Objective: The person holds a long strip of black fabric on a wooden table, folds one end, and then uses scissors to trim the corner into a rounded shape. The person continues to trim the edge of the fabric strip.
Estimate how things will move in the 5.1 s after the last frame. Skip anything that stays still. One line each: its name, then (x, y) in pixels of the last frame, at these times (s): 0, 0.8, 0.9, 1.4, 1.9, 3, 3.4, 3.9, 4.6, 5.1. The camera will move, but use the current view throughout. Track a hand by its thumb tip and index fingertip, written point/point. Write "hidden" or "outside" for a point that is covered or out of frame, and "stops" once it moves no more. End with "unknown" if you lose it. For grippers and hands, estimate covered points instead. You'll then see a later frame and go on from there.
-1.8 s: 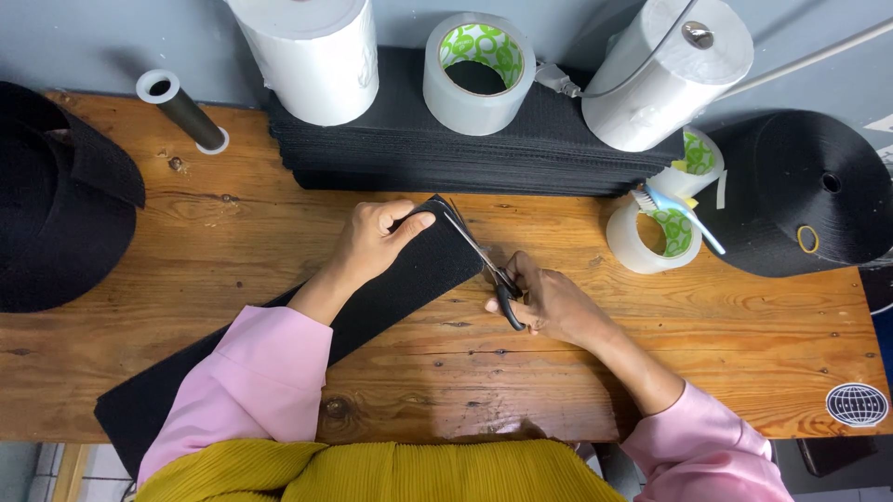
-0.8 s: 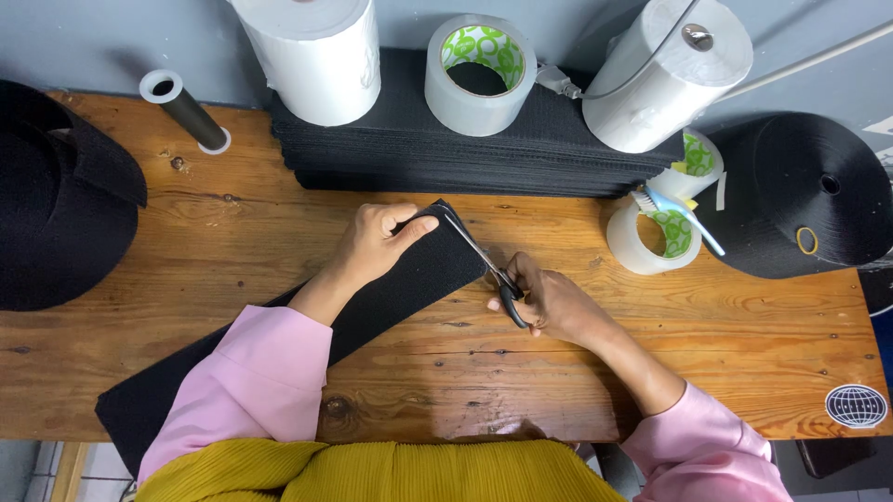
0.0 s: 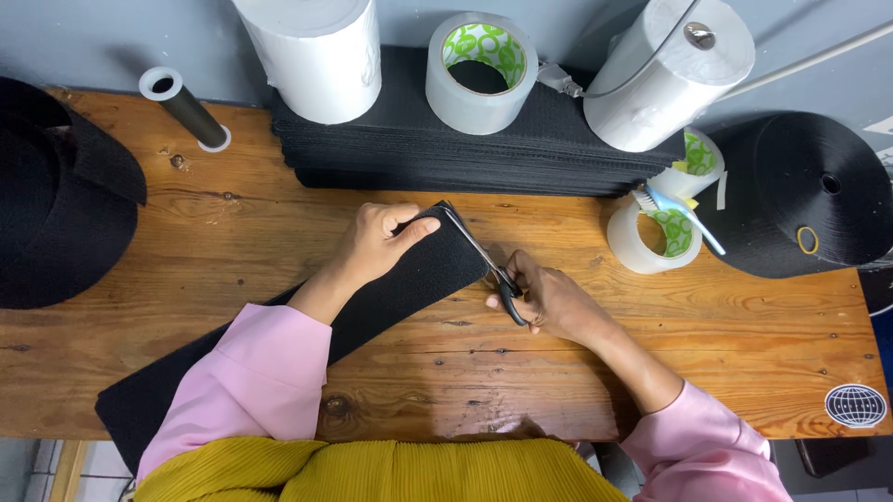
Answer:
left hand: (436, 219)/(402, 246) (441, 225)/(407, 250) (440, 226)/(406, 249) (438, 221)/(404, 246) (443, 226)/(409, 251) (445, 227)/(406, 251) (445, 228)/(413, 255) (445, 229)/(414, 254) (451, 234)/(421, 256) (455, 237)/(428, 259)
right hand: (489, 304)/(509, 289) (490, 304)/(510, 286) (490, 305)/(510, 285) (489, 303)/(510, 289) (487, 299)/(505, 276) (486, 294)/(500, 277) (485, 302)/(504, 279) (481, 303)/(501, 280) (494, 294)/(504, 276) (493, 287)/(503, 270)

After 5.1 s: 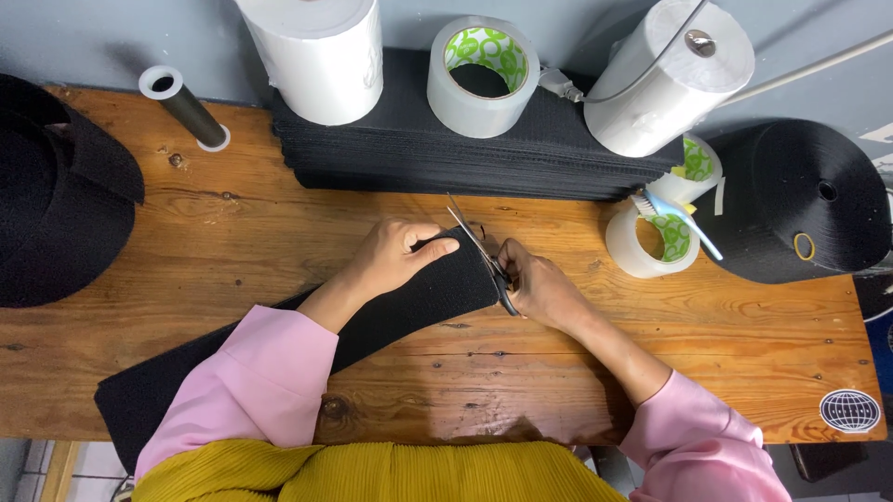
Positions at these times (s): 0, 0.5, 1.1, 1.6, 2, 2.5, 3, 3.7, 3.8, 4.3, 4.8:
left hand: (456, 239)/(429, 261) (456, 240)/(426, 261) (456, 242)/(426, 263) (454, 242)/(429, 262) (457, 240)/(431, 260) (458, 242)/(428, 263) (461, 243)/(427, 264) (457, 249)/(448, 247) (461, 252)/(448, 242) (457, 243)/(446, 254) (459, 246)/(435, 265)

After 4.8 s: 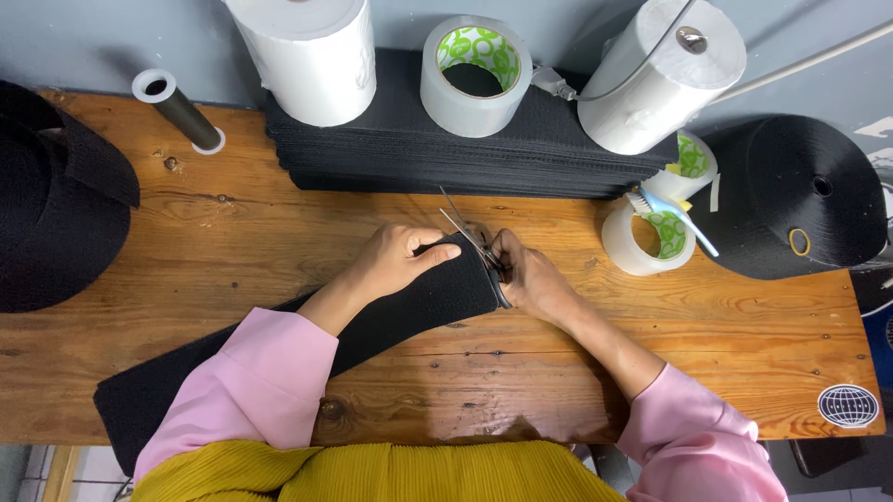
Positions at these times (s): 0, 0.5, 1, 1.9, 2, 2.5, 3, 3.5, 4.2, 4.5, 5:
long black fabric strip: (359, 328) (359, 328) (360, 331) (356, 332) (354, 334) (361, 342) (360, 347) (336, 313) (305, 303) (292, 306) (287, 301)
black-handled scissors: (483, 252) (483, 251) (483, 250) (516, 248) (517, 251) (514, 242) (521, 237) (539, 227) (536, 228) stops
left hand: (456, 245)/(432, 265) (457, 245)/(428, 266) (461, 248)/(425, 268) (462, 240)/(433, 258) (462, 241)/(436, 260) (469, 255)/(435, 267) (424, 277)/(435, 238) (295, 314)/(310, 301) (436, 241)/(433, 211) (418, 251)/(408, 236) (409, 249)/(405, 238)
right hand: (484, 287)/(492, 263) (484, 289)/(496, 267) (482, 278)/(495, 264) (482, 283)/(492, 252) (480, 279)/(492, 253) (475, 271)/(490, 243) (489, 256)/(508, 236) (503, 248)/(530, 229) (498, 244)/(521, 228) (494, 245)/(515, 229) (492, 244)/(512, 227)

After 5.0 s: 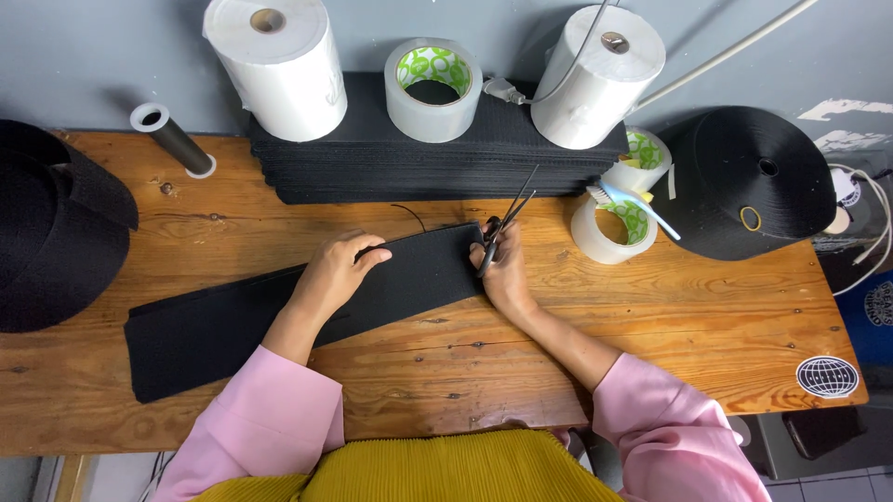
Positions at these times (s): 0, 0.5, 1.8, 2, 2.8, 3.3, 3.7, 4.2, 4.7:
long black fabric strip: (276, 305) (276, 307) (293, 300) (295, 300) (277, 301) stops
black-handled scissors: (501, 227) (499, 227) (498, 227) (498, 227) (479, 241) (475, 255) (469, 261) stops
left hand: (389, 250)/(385, 242) (385, 253)/(384, 245) (443, 243)/(440, 238) (447, 243)/(444, 239) (439, 236)/(438, 232) (436, 234)/(433, 229) stops
right hand: (467, 243)/(485, 226) (466, 245)/(484, 228) (465, 244)/(483, 228) (464, 245)/(483, 228) (470, 271)/(477, 255) (470, 283)/(480, 275) (459, 287)/(472, 280) (462, 288)/(479, 281) (457, 288)/(474, 288)

